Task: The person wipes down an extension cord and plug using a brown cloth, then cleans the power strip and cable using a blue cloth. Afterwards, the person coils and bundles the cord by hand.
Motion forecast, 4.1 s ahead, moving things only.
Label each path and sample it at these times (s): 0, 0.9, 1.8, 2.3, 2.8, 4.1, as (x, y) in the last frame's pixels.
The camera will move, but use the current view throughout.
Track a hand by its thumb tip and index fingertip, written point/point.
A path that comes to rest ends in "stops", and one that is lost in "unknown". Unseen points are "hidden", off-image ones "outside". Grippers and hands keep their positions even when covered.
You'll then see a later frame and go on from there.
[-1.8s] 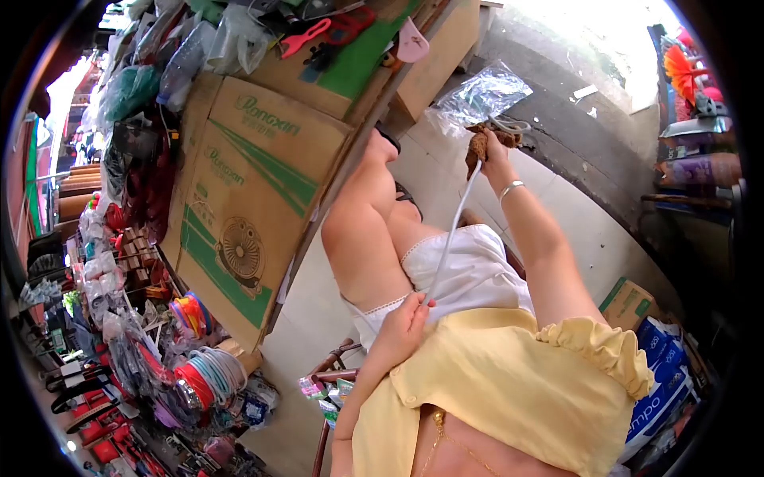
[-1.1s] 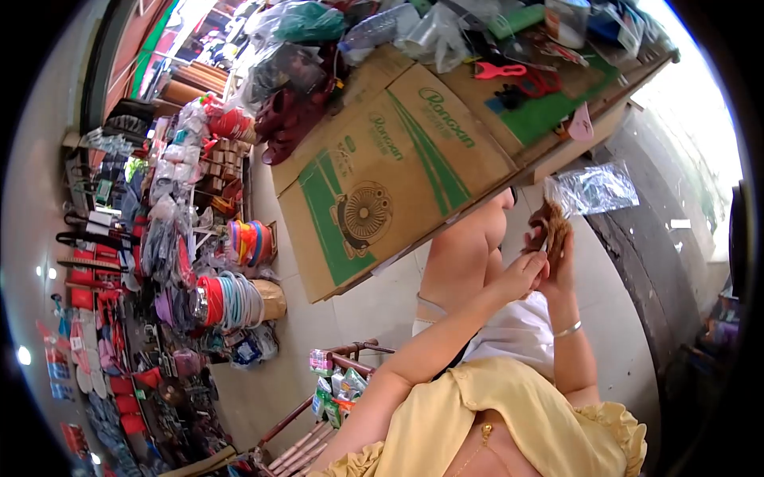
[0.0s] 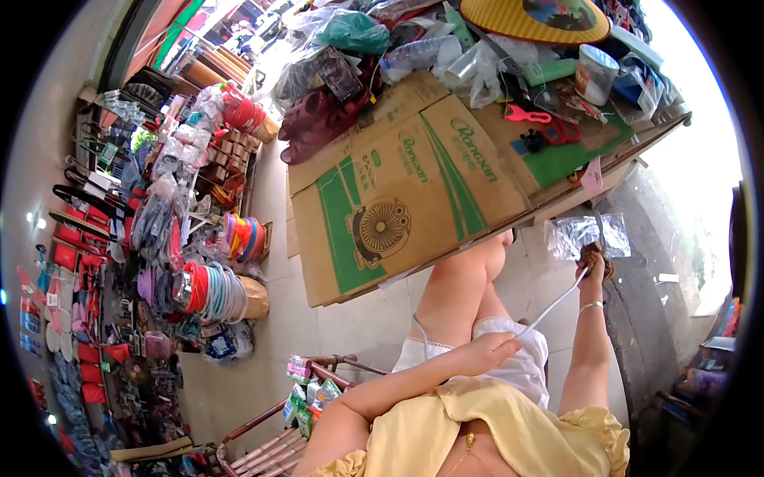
brown cloth: (597, 258) (572, 264) (573, 251) (530, 276) (524, 306) (519, 290)
white extension cord with plug: (549, 309) (565, 301) (540, 303) (519, 294) (531, 282) (500, 289)
left hand: (520, 345)/(508, 356) (561, 318)/(562, 327) (512, 345)/(517, 350) (515, 314)/(524, 318) (514, 299)/(521, 305) (516, 313)/(512, 307)
right hand: (592, 251)/(588, 253) (581, 262)/(573, 263) (576, 245)/(571, 250) (549, 268)/(531, 265) (536, 297)/(513, 297) (532, 281)/(515, 278)

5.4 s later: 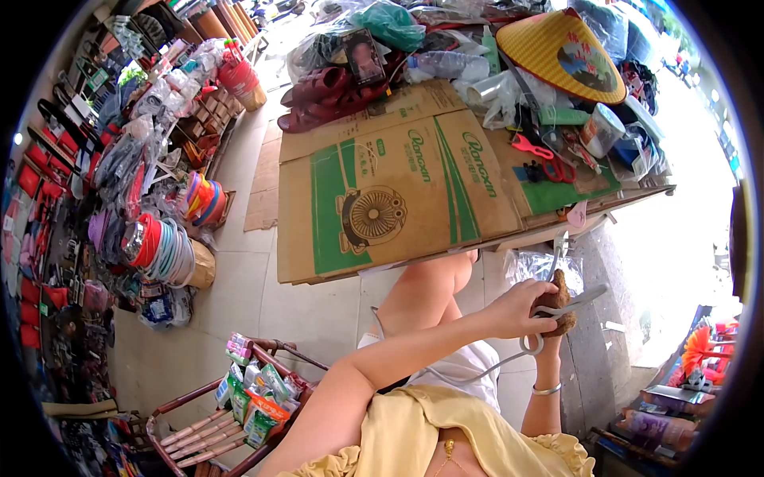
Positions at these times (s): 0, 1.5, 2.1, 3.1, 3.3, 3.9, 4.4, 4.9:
brown cloth: (556, 304) (535, 313) (544, 312) (573, 317) (572, 316) (558, 295) (530, 318) (558, 332)
white extension cord with plug: (543, 322) (507, 317) (516, 325) (498, 309) (502, 315) (523, 311) (485, 328) (510, 333)
left hand: (549, 327)/(553, 289) (519, 323)/(519, 299) (519, 313)/(519, 303) (478, 290)/(481, 286) (495, 297)/(497, 291) (521, 328)/(529, 310) (499, 259)/(506, 258) (509, 273)/(517, 270)
right hand: (525, 322)/(542, 294) (509, 329)/(517, 311) (516, 330)/(525, 310) (549, 329)/(555, 312) (553, 322)/(558, 311) (541, 303)/(543, 289) (499, 321)/(512, 301) (533, 334)/(546, 317)

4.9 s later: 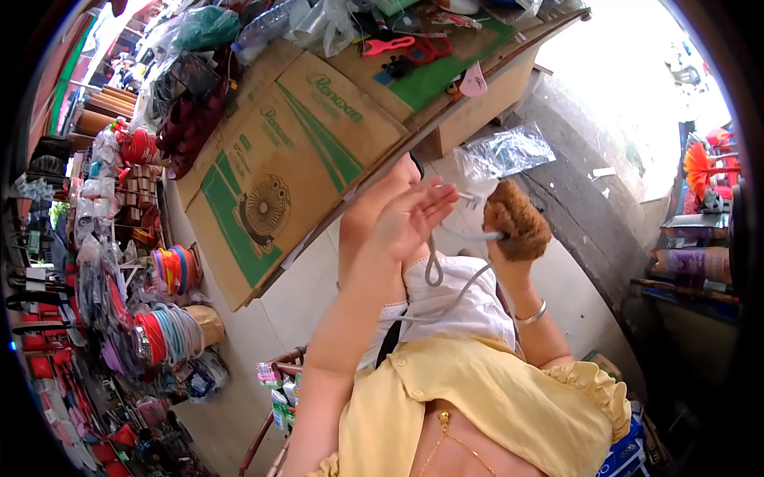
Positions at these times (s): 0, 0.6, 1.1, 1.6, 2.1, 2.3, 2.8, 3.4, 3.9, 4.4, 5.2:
brown cloth: (518, 222) (521, 191) (520, 197) (516, 171) (504, 171) (498, 181) (522, 192) (445, 222) (479, 192) (472, 195) (468, 189)
white extension cord with plug: (460, 248) (480, 243) (467, 241) (486, 245) (488, 218) (485, 215) (491, 216) (448, 213) (451, 240) (439, 236) (459, 245)
left hand: (420, 187)/(432, 177) (473, 231)/(462, 209) (441, 197)/(441, 191) (442, 216)/(441, 205) (488, 247)/(481, 249) (480, 245)/(471, 250) (456, 290)/(455, 287) (441, 231)/(446, 242) (433, 264)/(442, 271) (405, 232)/(435, 235) (436, 283)/(446, 283)
right hand: (489, 236)/(493, 212) (496, 213)/(497, 205) (500, 227)/(504, 202) (519, 177)/(511, 177) (494, 160)/(490, 167) (486, 162)/(487, 174) (505, 175)/(501, 180) (455, 212)/(423, 222) (481, 186)/(473, 188) (494, 183)/(466, 185) (477, 179)/(465, 187)

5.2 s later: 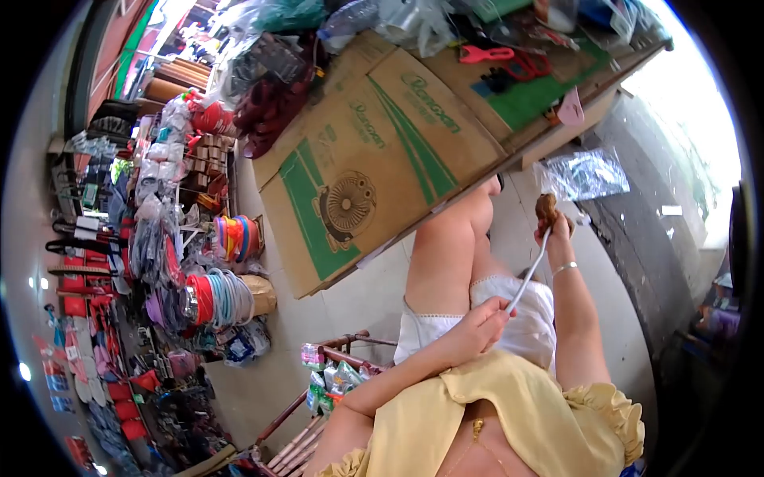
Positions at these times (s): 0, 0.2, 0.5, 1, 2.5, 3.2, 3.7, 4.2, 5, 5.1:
brown cloth: (547, 212) (566, 215) (588, 234) (543, 230) (565, 241) (518, 252) (512, 225) (546, 223) (510, 258) (507, 263)
white extension cord with plug: (531, 272) (523, 284) (525, 278) (515, 270) (474, 265) (505, 267) (510, 273) (520, 274) (481, 286) (476, 289)
left hand: (507, 312)/(515, 313) (466, 328)/(478, 328) (465, 290)/(475, 291) (513, 272)/(509, 264) (476, 232)/(488, 234) (522, 255)/(526, 263) (523, 244)/(526, 252) (523, 284)/(519, 279) stops
right hand: (556, 203)/(544, 210) (581, 209)/(575, 215) (589, 213)/(580, 219) (551, 211)/(538, 222) (549, 258)/(549, 255) (549, 226)/(525, 243) (536, 206)/(512, 225) (554, 203)/(547, 216) (529, 277)/(533, 249) (521, 280)/(527, 247)

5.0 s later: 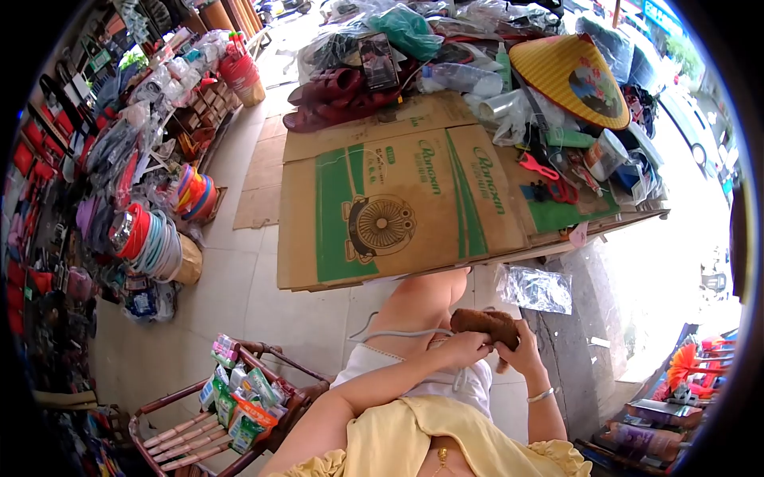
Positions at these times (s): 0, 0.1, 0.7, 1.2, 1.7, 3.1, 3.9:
brown cloth: (487, 327) (489, 329) (508, 329) (547, 343) (535, 328) (524, 305) (546, 307)
white extension cord with plug: (454, 342) (453, 343) (466, 357) (486, 323) (431, 333) (499, 324) (460, 319)
left hand: (490, 348)/(487, 348) (491, 347)/(488, 348) (495, 351)/(500, 355) (453, 338)/(457, 324) (528, 334)/(534, 304) (483, 331)/(489, 322) (467, 303)/(476, 290)
right hand: (498, 346)/(508, 325) (496, 345)/(510, 321) (531, 326)/(528, 328) (565, 323)/(560, 330) (537, 325)/(547, 330) (532, 295)/(529, 296) (577, 298)/(561, 293)

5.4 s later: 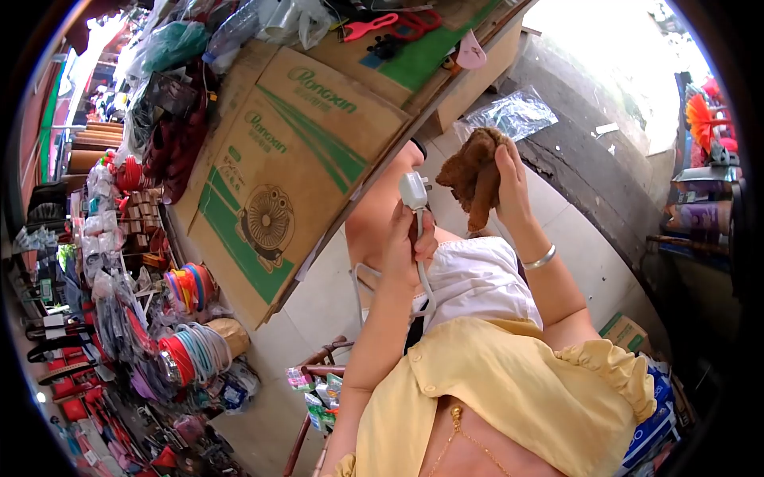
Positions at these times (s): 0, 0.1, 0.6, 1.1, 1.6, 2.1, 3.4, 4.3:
brown cloth: (474, 174) (471, 174) (462, 193) (432, 220) (448, 198) (440, 200) (443, 191) (421, 223)
white extension cord with plug: (420, 250) (424, 252) (416, 245) (415, 256) (399, 254) (390, 263) (376, 265) (381, 255)
left hand: (405, 205)/(415, 198) (405, 203)/(421, 200) (405, 209)/(414, 193) (397, 203)/(392, 180) (425, 220)/(404, 185) (424, 229)/(409, 191) (425, 224)/(388, 189) (405, 222)/(415, 215)
right hand: (502, 144)/(490, 141) (473, 182)/(473, 161) (454, 185)/(457, 165) (424, 221)/(427, 203) (444, 196)/(447, 182) (436, 187)/(435, 170) (438, 194)/(438, 183) (417, 234)/(411, 220)

